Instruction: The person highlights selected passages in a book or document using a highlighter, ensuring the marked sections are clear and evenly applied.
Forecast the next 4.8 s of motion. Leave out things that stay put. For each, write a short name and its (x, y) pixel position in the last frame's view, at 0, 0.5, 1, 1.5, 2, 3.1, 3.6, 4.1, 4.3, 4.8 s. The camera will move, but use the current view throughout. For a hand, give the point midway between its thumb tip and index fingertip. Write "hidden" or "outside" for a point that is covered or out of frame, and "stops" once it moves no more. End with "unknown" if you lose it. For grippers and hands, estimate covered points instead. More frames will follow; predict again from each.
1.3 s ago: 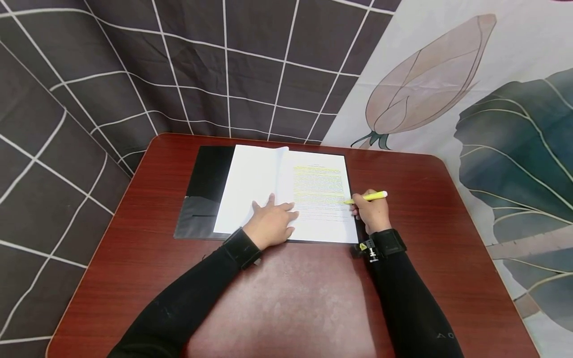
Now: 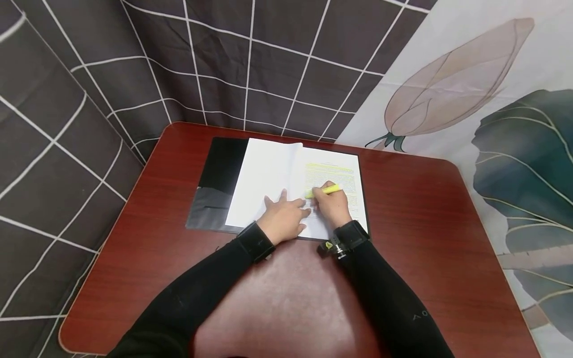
yellow highlighter: (323, 191) (324, 192) (328, 192) (330, 192) (354, 189) (336, 193) (325, 192) stops
right hand: (321, 194) (320, 195) (325, 195) (326, 196) (345, 189) (334, 192) (322, 192) stops

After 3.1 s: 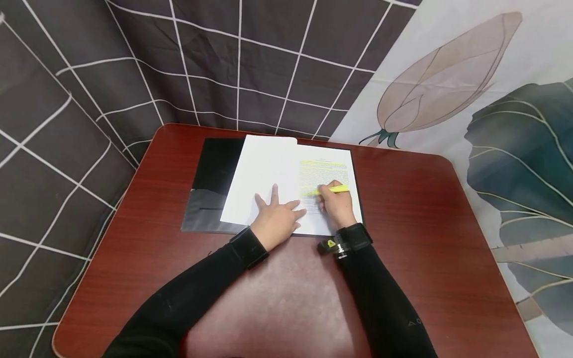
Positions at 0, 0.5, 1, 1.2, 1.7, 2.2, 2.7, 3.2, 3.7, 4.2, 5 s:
yellow highlighter: (329, 191) (319, 190) (318, 190) (318, 190) (319, 190) (321, 190) (326, 190) (329, 191) (332, 191) (338, 191) (343, 192)
right hand: (328, 190) (316, 191) (314, 191) (313, 191) (315, 192) (318, 193) (323, 193) (326, 193) (329, 193) (333, 193) (337, 195)

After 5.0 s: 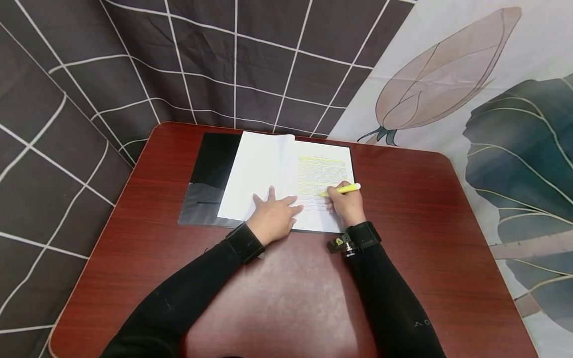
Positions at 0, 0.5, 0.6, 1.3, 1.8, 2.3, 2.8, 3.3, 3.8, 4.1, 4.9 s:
yellow highlighter: (341, 190) (344, 190) (344, 191) (349, 191) (352, 192) (355, 192) (360, 192) (362, 193) (366, 193) (365, 192) (321, 188)
right hand: (336, 193) (338, 193) (338, 193) (343, 193) (347, 193) (350, 193) (355, 194) (356, 194) (359, 193) (356, 191) (317, 189)

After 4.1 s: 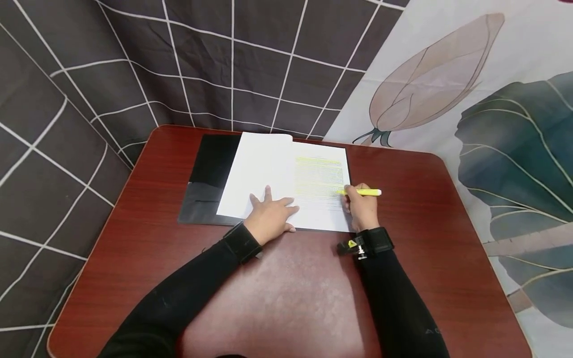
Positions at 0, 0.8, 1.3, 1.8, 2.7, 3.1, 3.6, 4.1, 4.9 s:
yellow highlighter: (360, 192) (316, 188) (317, 189) (318, 189) (322, 189) (326, 190) (331, 190) (335, 190) (339, 191)
right hand: (352, 190) (313, 190) (312, 191) (314, 191) (319, 192) (322, 192) (326, 193) (329, 193) (334, 193)

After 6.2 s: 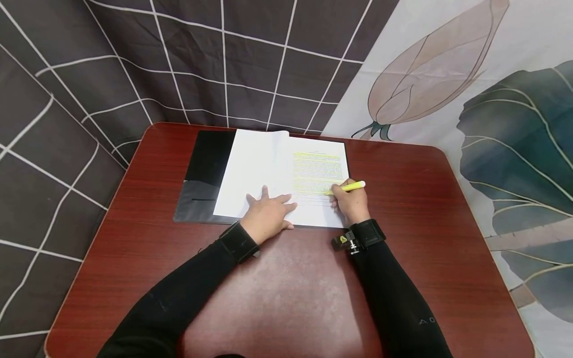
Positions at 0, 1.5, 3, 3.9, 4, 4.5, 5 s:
yellow highlighter: (346, 188) (358, 190) (368, 190) (322, 187) (316, 187) stops
right hand: (340, 190) (353, 191) (360, 191) (318, 188) (313, 188) stops

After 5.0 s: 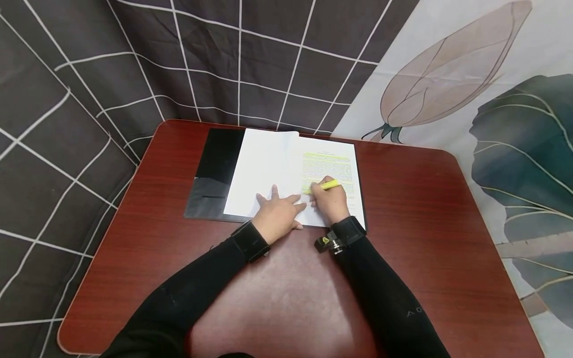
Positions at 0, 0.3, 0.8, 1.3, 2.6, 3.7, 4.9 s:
yellow highlighter: (322, 187) (325, 187) (330, 188) (337, 189) (349, 190) (361, 192) (378, 195)
right hand: (319, 189) (321, 189) (326, 190) (333, 192) (344, 193) (356, 195) (371, 196)

